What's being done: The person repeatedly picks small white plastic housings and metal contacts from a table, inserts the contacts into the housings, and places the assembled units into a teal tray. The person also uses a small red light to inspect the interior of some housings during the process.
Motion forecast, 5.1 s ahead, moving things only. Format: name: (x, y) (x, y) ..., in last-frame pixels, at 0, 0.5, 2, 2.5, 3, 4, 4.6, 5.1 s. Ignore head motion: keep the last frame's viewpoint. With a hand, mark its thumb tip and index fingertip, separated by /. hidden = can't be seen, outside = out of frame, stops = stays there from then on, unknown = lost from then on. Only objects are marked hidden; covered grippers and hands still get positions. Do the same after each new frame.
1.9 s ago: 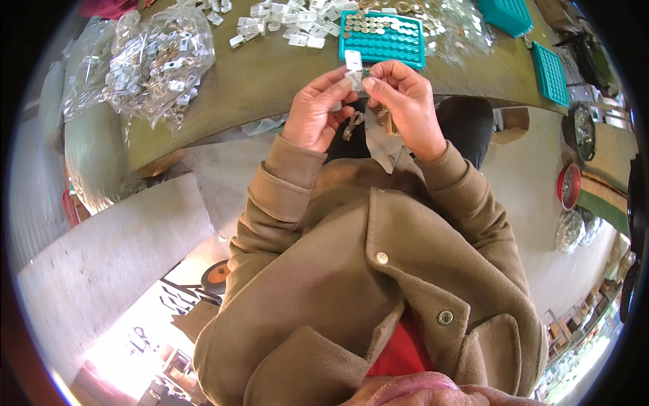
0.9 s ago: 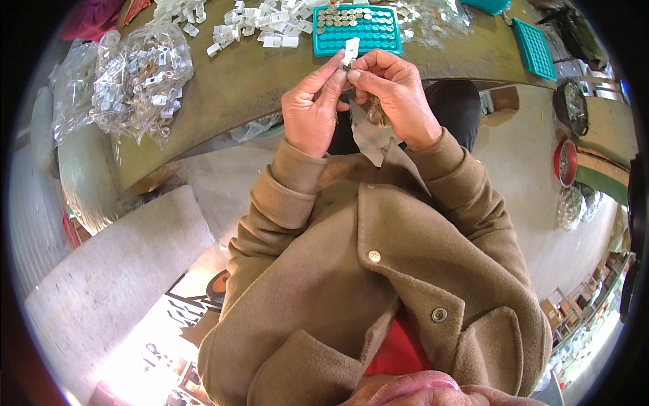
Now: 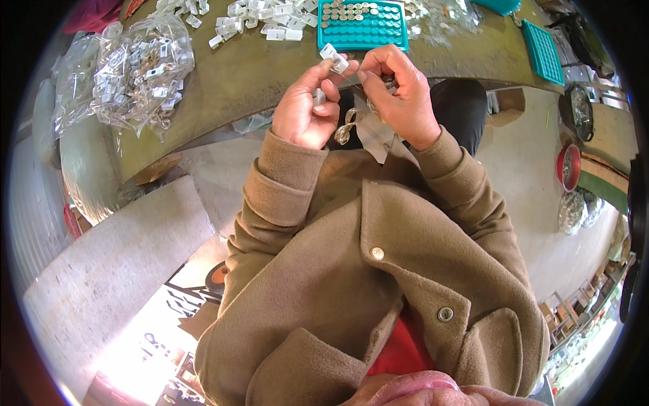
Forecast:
white hinged plastic housing: (334, 58) (329, 41) (348, 32) (349, 42) (343, 34) (333, 35) (331, 36) (340, 34)
coiled LED wire with small circuit board: (377, 101) (359, 67) (364, 76) (368, 83) (364, 75) (360, 70) stops
closed white housing with coiled wire: (318, 97) (321, 84) (338, 105) (341, 107) (335, 102) (323, 80) (321, 81) (337, 106)
silver button cell: hidden (388, 14) (348, 39) (348, 50) (341, 42) (335, 45) hidden hidden
silver button cell: hidden hidden hidden hidden hidden (359, 12) (348, 17) (351, 38)
left hand: (320, 61)/(333, 59) (320, 50)/(334, 48) (347, 51)/(353, 43) (350, 59)/(350, 47) (343, 50)/(344, 41) (329, 47)/(333, 40) (328, 47)/(331, 41) (338, 51)/(343, 44)
right hand: (367, 76)/(363, 68) (397, 18)/(396, 15) (358, 46)/(359, 36) (361, 52)/(360, 48) (354, 45)/(355, 40) (364, 21)/(364, 19) (361, 31)/(356, 21) (360, 45)/(358, 38)

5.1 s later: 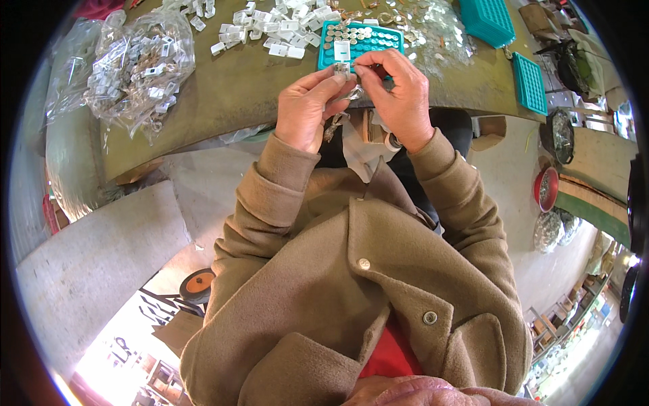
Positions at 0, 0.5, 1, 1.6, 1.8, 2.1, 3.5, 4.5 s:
white hinged plastic housing: (342, 58) (345, 60) (345, 67) (350, 67) (354, 72) (360, 69) (394, 113) (378, 118)
coiled LED wire with small circuit board: (354, 94) (351, 99) (362, 107) (357, 105) (355, 109) (365, 121) (403, 128) (380, 151)
closed white housing with coiled wire: (331, 128) hidden hidden hidden hidden hidden (373, 137) (359, 144)
silver button cell: (353, 64) (342, 70) (348, 78) hidden hidden hidden hidden hidden
left hand: (338, 75)/(343, 67) (342, 78)/(345, 69) (342, 78)/(349, 79) (350, 85)/(351, 76) (353, 89)/(353, 77) (353, 85)/(357, 78) (387, 107)/(397, 115) (373, 108)/(386, 122)
right hand: (361, 71)/(360, 64) (357, 76)/(355, 69) (359, 76)/(347, 65) (363, 81)/(355, 74) (362, 81)/(363, 68) (362, 71)/(365, 75) (409, 117)/(416, 94) (409, 107)/(413, 91)

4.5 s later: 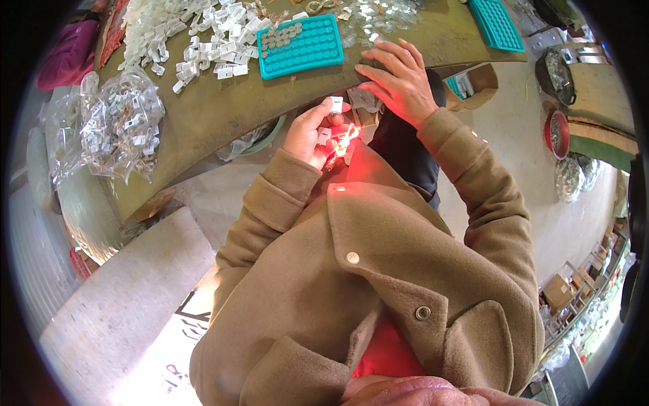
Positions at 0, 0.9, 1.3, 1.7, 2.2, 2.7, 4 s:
white hinged plastic housing: (336, 105) (333, 97) (326, 95) (312, 106) (263, 98) hidden hidden
coiled LED wire with small circuit board: (346, 136) (346, 134) (337, 130) (322, 136) (280, 119) hidden hidden
closed white housing with coiled wire: (323, 135) (323, 133) (319, 129) (302, 135) (262, 108) hidden hidden
coiled LED wire with small circuit board: (319, 5) (319, 5) (319, 5) (319, 5) (319, 5) (307, 5) (288, 96)
left hand: (326, 97)/(346, 106) (320, 93)/(338, 100) (320, 93)/(327, 102) (303, 97)/(312, 107) (250, 85)/(264, 83) (89, 119)/(90, 108) (270, 73)/(275, 73)
right hand: (365, 84)/(362, 68) (344, 91)/(343, 90) (340, 94)/(339, 89) (324, 100)/(320, 97) (316, 70)/(314, 66) outside (285, 56)/(286, 56)

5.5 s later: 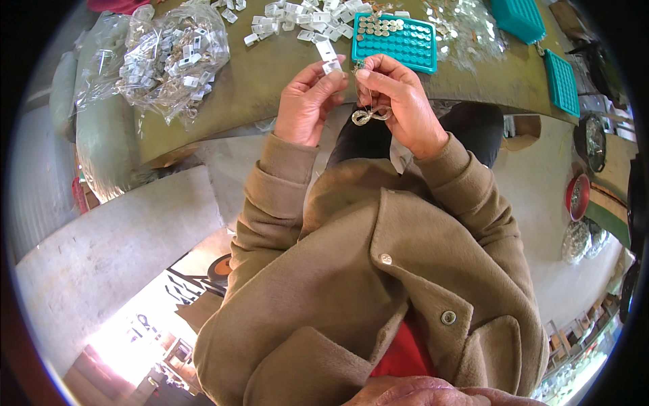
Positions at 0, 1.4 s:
coiled LED wire with small circuit board: (370, 114) (373, 128)
white hinged plastic housing: (329, 57) (360, 67)
left hand: (336, 74)/(337, 59) (352, 87)/(354, 67)
right hand: (362, 74)/(366, 77) (365, 90)/(365, 89)

